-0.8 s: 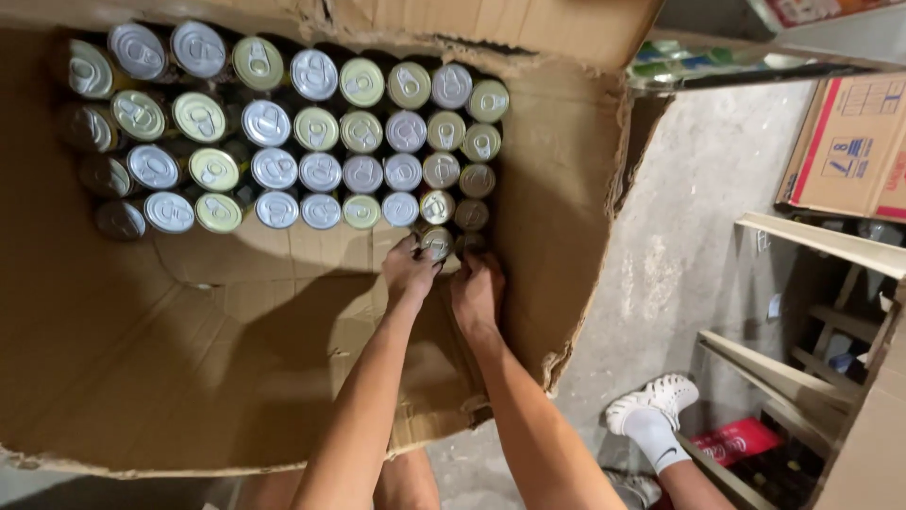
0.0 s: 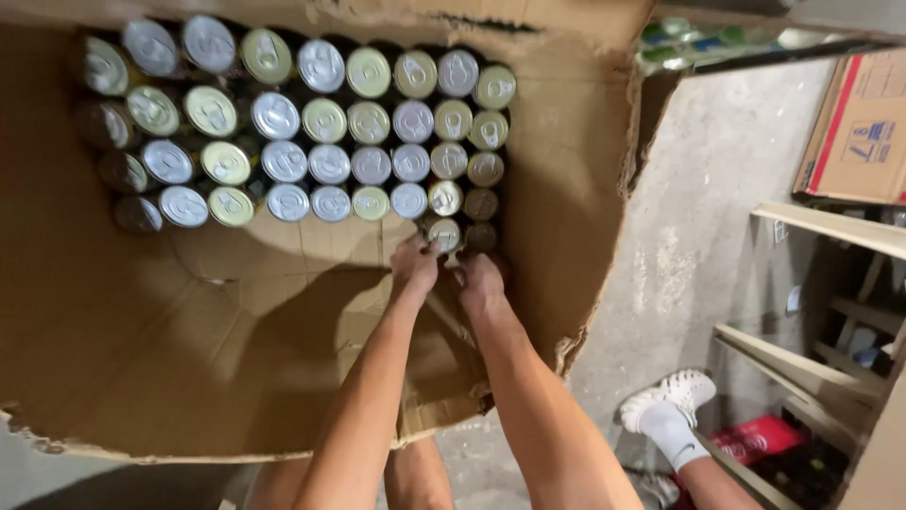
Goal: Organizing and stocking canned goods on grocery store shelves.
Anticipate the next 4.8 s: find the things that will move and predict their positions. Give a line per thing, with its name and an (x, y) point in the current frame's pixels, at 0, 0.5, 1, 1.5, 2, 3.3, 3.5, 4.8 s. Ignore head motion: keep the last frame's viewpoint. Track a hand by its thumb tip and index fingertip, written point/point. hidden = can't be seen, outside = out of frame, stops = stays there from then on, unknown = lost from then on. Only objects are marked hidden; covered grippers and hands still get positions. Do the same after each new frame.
left hand: (439, 243)/(429, 240) (400, 267)/(401, 263) unknown
right hand: (464, 252)/(459, 248) (444, 276)/(426, 274) unknown

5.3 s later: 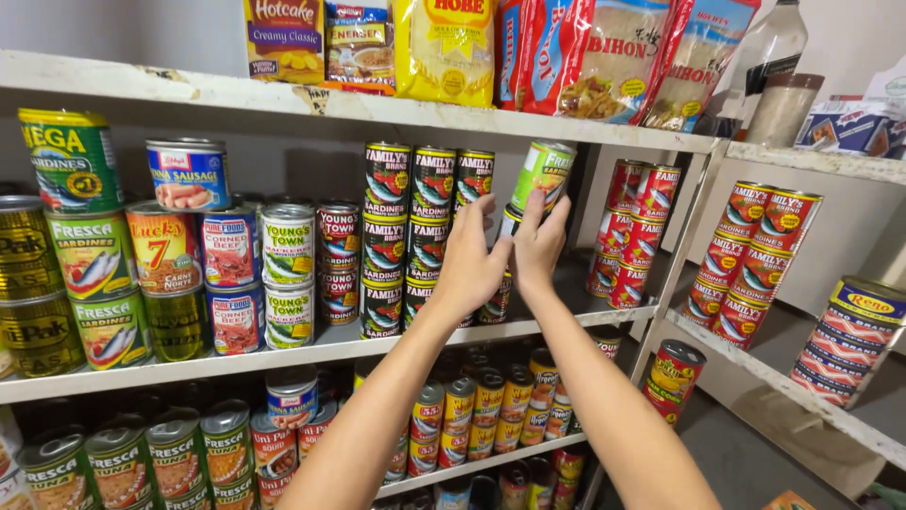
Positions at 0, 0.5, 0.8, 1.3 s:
green Fresca sardines can: (544, 177) (569, 172) (599, 223) (653, 442)
black Family's sardines can: (511, 237) (532, 241) (527, 294) (548, 398)
left hand: (506, 239)/(489, 198) (532, 215)/(518, 208) (528, 255)/(541, 278) (528, 354)/(569, 371)
right hand: (537, 192)/(545, 189) (578, 190)/(557, 186) (608, 223)/(585, 220) (625, 442)/(609, 400)

